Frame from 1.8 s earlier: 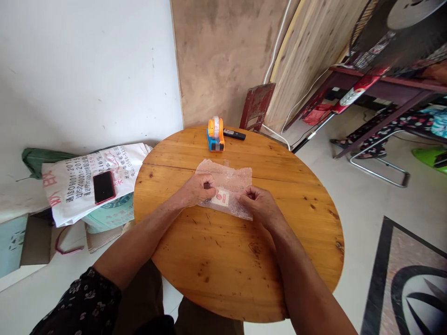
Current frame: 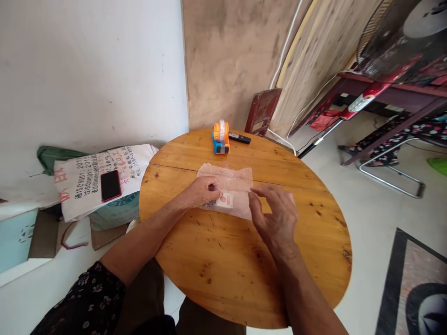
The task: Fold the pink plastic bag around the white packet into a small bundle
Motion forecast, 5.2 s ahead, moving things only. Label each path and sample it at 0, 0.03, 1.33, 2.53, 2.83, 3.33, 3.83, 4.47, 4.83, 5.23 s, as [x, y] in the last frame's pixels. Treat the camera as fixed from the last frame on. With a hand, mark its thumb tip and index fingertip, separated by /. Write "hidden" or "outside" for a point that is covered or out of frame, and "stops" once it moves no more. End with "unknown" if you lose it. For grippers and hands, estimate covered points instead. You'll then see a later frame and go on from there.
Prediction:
left hand: [221, 194]/[215, 194] [221, 194]/[215, 194] [191, 192]/[188, 187] [205, 192]/[203, 192] [214, 192]/[211, 190] [219, 205]/[227, 206] [222, 205]/[227, 198] [221, 206]/[228, 201] [223, 206]/[230, 202] [223, 206]/[224, 186]
right hand: [249, 195]/[250, 189] [246, 198]/[247, 191] [224, 204]/[216, 194] [222, 205]/[215, 199] [221, 206]/[215, 188] [231, 212]/[220, 193] [245, 203]/[252, 199] [238, 195]/[239, 201] [235, 195]/[231, 198] [235, 202]/[228, 193]

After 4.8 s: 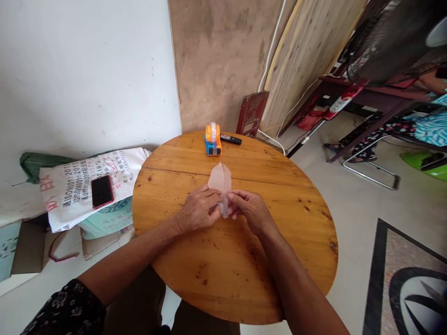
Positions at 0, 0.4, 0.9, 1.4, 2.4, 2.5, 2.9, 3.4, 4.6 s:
left hand: [217, 206]/[223, 202] [217, 207]/[218, 187] [217, 205]/[222, 197] [217, 205]/[221, 197] [218, 206]/[222, 200] [219, 207]/[222, 201] [219, 207]/[230, 194] stops
right hand: [228, 196]/[224, 198] [228, 202]/[222, 193] [229, 204]/[221, 193] [235, 187]/[237, 188] [233, 168]/[234, 170] [232, 167]/[232, 166] [229, 170]/[225, 161] [232, 171]/[230, 168] [221, 171]/[225, 176]

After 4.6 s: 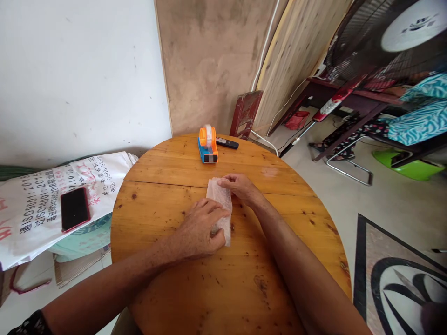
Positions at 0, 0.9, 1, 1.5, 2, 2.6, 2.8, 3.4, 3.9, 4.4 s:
pink plastic bag: [220, 207] [219, 206] [219, 206] [219, 202] [220, 206] [216, 213] [215, 220] [215, 231] [211, 231] [214, 235]
left hand: [217, 231]/[229, 215] [218, 230]/[226, 217] [217, 230]/[225, 217] [216, 227]/[225, 213] [216, 224]/[216, 211] [214, 224]/[204, 191] [217, 223]/[212, 199] [216, 226]/[210, 220] [205, 239]/[213, 209] [213, 235]/[220, 217]
right hand: [217, 182]/[221, 185] [218, 181]/[222, 186] [219, 178]/[223, 184] [222, 178]/[224, 179] [227, 189]/[227, 187] [225, 206]/[225, 205] [225, 219]/[222, 216] [220, 241]/[216, 235] stops

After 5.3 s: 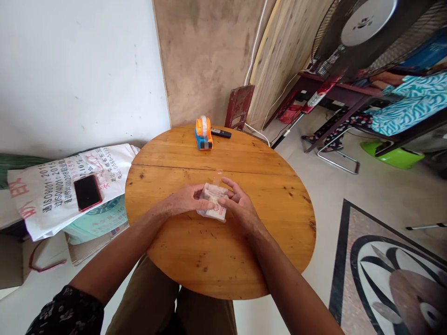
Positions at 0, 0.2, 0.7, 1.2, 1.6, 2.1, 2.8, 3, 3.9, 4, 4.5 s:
pink plastic bag: [213, 202] [212, 202] [213, 203] [212, 201] [211, 201] [211, 201] [214, 202] [213, 202] [206, 197] stops
white packet with red print: [214, 207] [212, 205] [214, 208] [213, 205] [212, 206] [212, 206] [215, 207] [214, 205] [206, 197] stops
left hand: [215, 207]/[218, 196] [215, 208]/[219, 194] [212, 211]/[221, 192] [210, 210]/[218, 193] [211, 210]/[215, 196] [211, 208]/[215, 195] [213, 207]/[218, 195] [214, 204]/[219, 193] [208, 193]/[209, 192] [206, 193]/[208, 192] [203, 190]/[207, 190]
right hand: [219, 200]/[222, 180] [216, 200]/[222, 179] [227, 187]/[224, 177] [218, 180]/[220, 171] [218, 185]/[220, 170] [221, 194]/[217, 178] [224, 184]/[220, 185] [222, 184]/[218, 186] [214, 192]/[209, 189] [213, 193]/[209, 192] [212, 197]/[207, 193]

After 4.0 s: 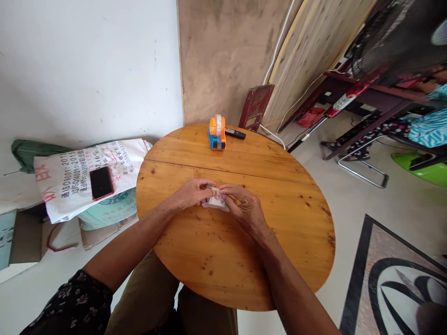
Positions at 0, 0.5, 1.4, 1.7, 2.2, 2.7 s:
right hand: [224, 196]/[219, 193] [222, 199]/[217, 195] [223, 205]/[223, 182] [221, 208]/[219, 184] [225, 204]/[220, 191] [221, 197]/[219, 197]

